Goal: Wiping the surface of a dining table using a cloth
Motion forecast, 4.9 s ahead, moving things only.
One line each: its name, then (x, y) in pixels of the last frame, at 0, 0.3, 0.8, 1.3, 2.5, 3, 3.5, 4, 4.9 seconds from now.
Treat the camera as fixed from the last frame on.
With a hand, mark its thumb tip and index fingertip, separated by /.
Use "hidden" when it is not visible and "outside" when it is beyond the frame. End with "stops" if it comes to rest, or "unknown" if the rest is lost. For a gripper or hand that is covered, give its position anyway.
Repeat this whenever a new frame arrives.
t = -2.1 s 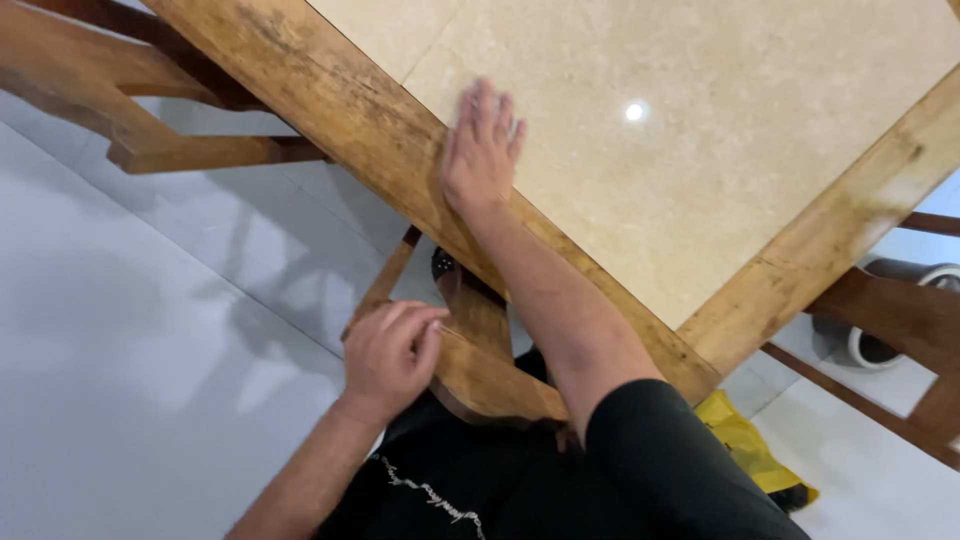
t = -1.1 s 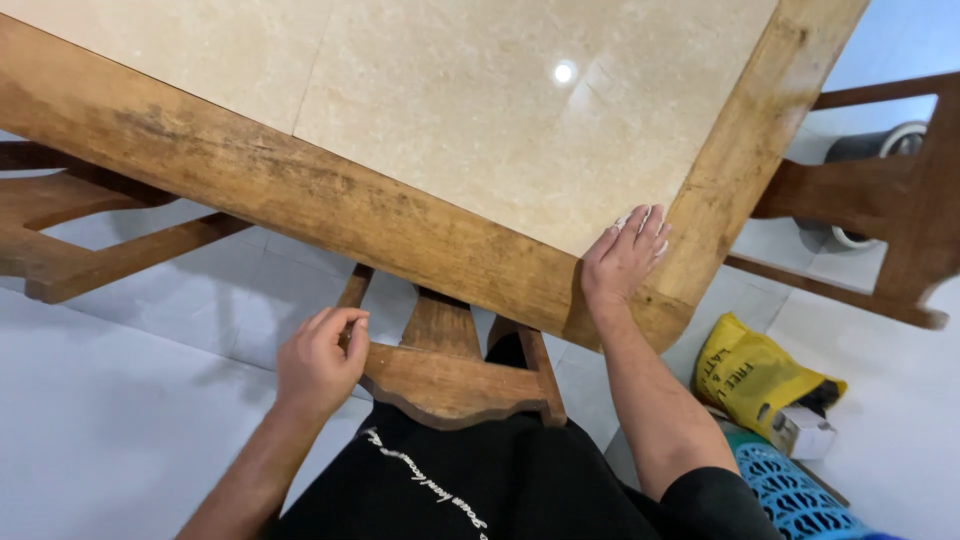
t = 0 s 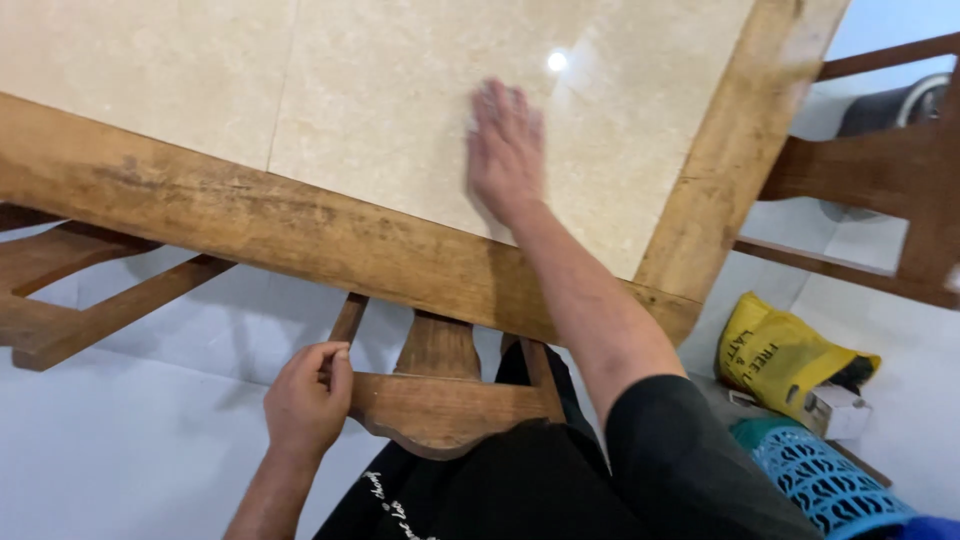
beige cloth: (502, 120) (660, 195) (545, 83) (357, 30) outside outside (700, 66) outside outside
left hand: (340, 359)/(346, 349) (343, 358)/(351, 352) (351, 355)/(357, 349) (338, 358)/(341, 351) (346, 361)/(345, 354) (338, 369)/(338, 363) (329, 358)/(330, 355) (334, 362)/(337, 352) (334, 366)/(332, 367)
right hand: (471, 133)/(476, 89) (632, 198)/(656, 164) (512, 91)/(543, 48) (324, 52)/(317, 9) outside outside (668, 75)/(691, 36) outside outside

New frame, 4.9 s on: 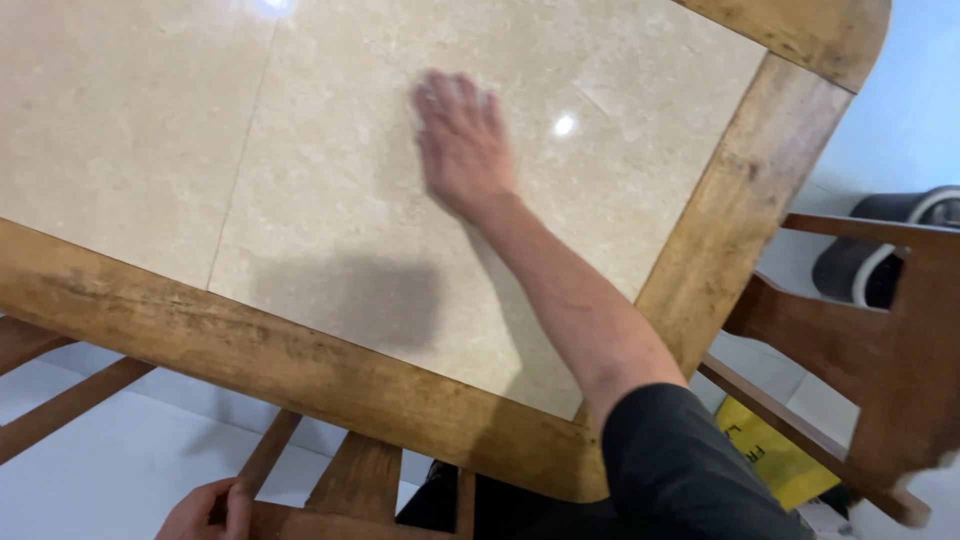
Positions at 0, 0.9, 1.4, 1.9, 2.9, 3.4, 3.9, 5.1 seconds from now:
beige cloth: (454, 108) outside (629, 9) (743, 59) (484, 431) (206, 309) hidden (621, 385)
right hand: (422, 137)/(419, 91) outside outside (699, 63)/(729, 16) (469, 453)/(447, 430) (202, 332)/(174, 302) unknown

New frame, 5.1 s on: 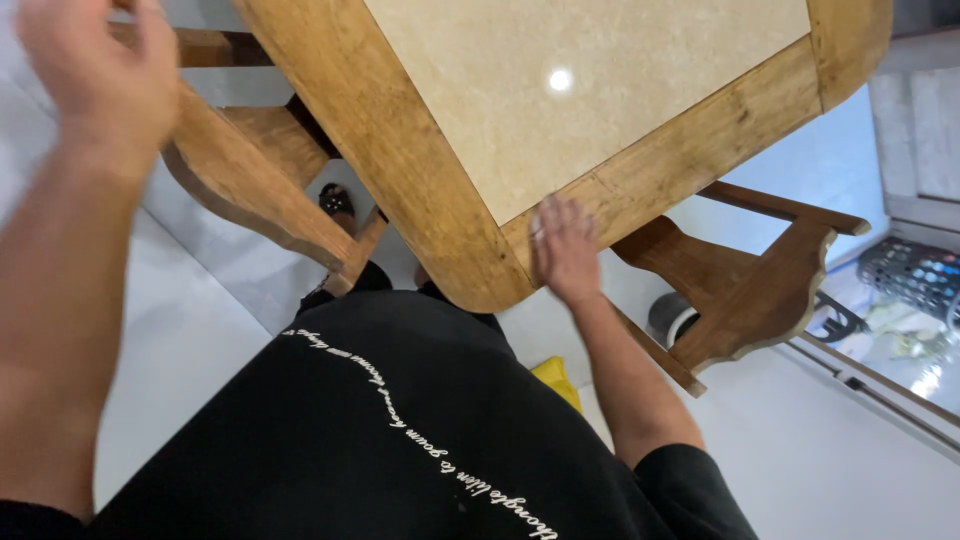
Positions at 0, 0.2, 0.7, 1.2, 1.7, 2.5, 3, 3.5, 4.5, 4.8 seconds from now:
beige cloth: (558, 228) (614, 184) (451, 267) (347, 150) (262, 3) (554, 283) (634, 422) (833, 470) outside outside
right hand: (533, 237)/(540, 200) (591, 198)/(605, 162) (451, 299)/(424, 273) (343, 179)/(307, 146) (265, 61)/(227, 4) (539, 305)/(547, 282) (649, 415)/(645, 402) (848, 470)/(833, 432) outside outside

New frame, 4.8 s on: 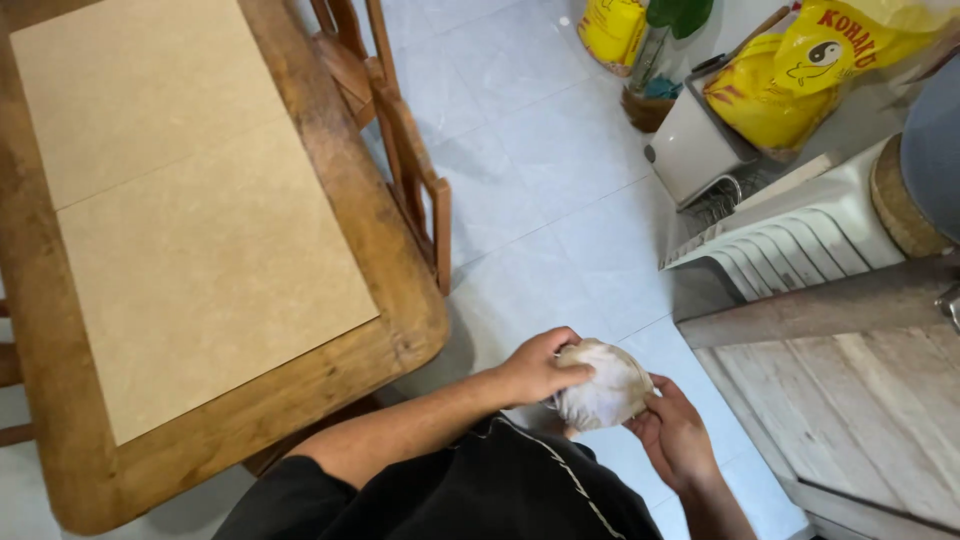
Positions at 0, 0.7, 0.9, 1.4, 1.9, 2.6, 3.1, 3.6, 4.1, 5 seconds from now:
beige cloth: (602, 384) (602, 134) (575, 73) outside outside outside outside outside outside outside
left hand: (591, 373)/(584, 345) (589, 130)/(576, 125) (556, 65)/(545, 67) outside outside outside outside outside outside outside
right hand: (646, 390)/(636, 371) (630, 121)/(623, 116) (608, 50)/(604, 53) outside outside outside outside outside outside outside

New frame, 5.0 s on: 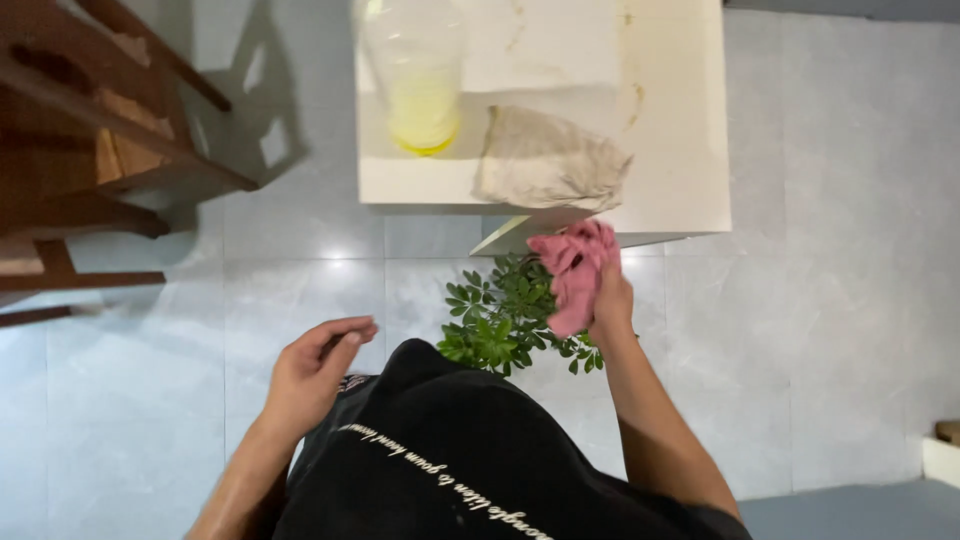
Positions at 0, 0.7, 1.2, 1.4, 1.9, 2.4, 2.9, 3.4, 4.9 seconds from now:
pink cloth: (574, 270) (85, 383) outside outside outside outside outside outside outside
left hand: (357, 338)/(370, 325) (44, 397)/(73, 396) outside outside outside outside outside outside outside
right hand: (595, 257)/(584, 261) (188, 372)/(208, 368) outside outside outside outside outside outside outside

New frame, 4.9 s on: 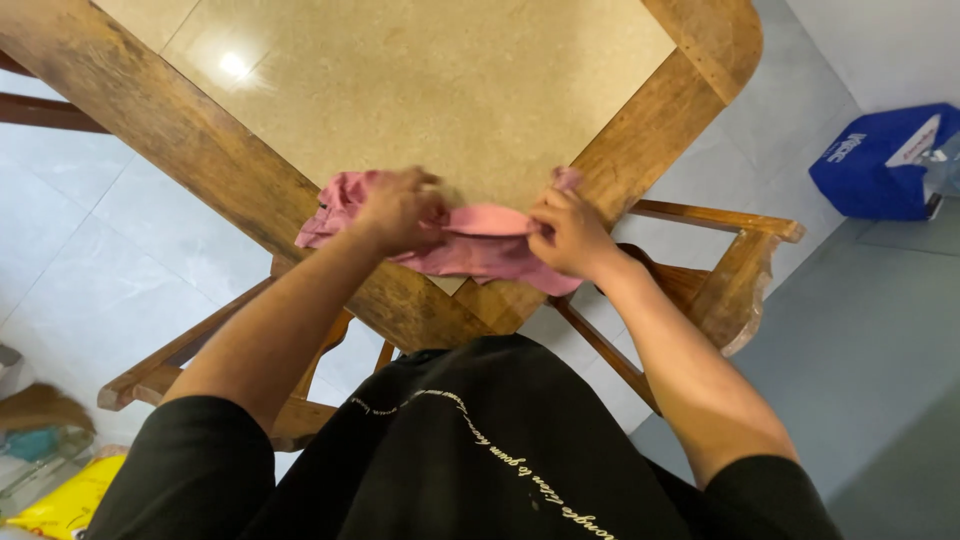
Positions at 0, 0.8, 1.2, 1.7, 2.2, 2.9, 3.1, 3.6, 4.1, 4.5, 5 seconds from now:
pink cloth: (458, 240) (476, 292) (483, 265) (464, 257) (459, 286) (655, 84) (698, 44) (684, 56) (465, 256) (511, 246) (694, 66)
left hand: (445, 245)/(442, 210) (490, 282)/(473, 294) (464, 254)/(463, 254) (382, 267)/(386, 253) (307, 226)/(272, 196) (289, 217)/(247, 202) (291, 210)/(247, 198) (295, 216)/(251, 201) (295, 204)/(247, 192) (289, 207)/(244, 194) (293, 217)/(249, 198)
right hand: (534, 234)/(536, 231) (492, 329)/(487, 316) (530, 282)/(520, 237) (450, 296)/(433, 260) (447, 306)/(433, 273) (634, 92)/(662, 54) (681, 46)/(723, 5) (670, 40)/(689, 6) (446, 269)/(452, 228) (494, 257)/(509, 217) (665, 60)/(721, 28)

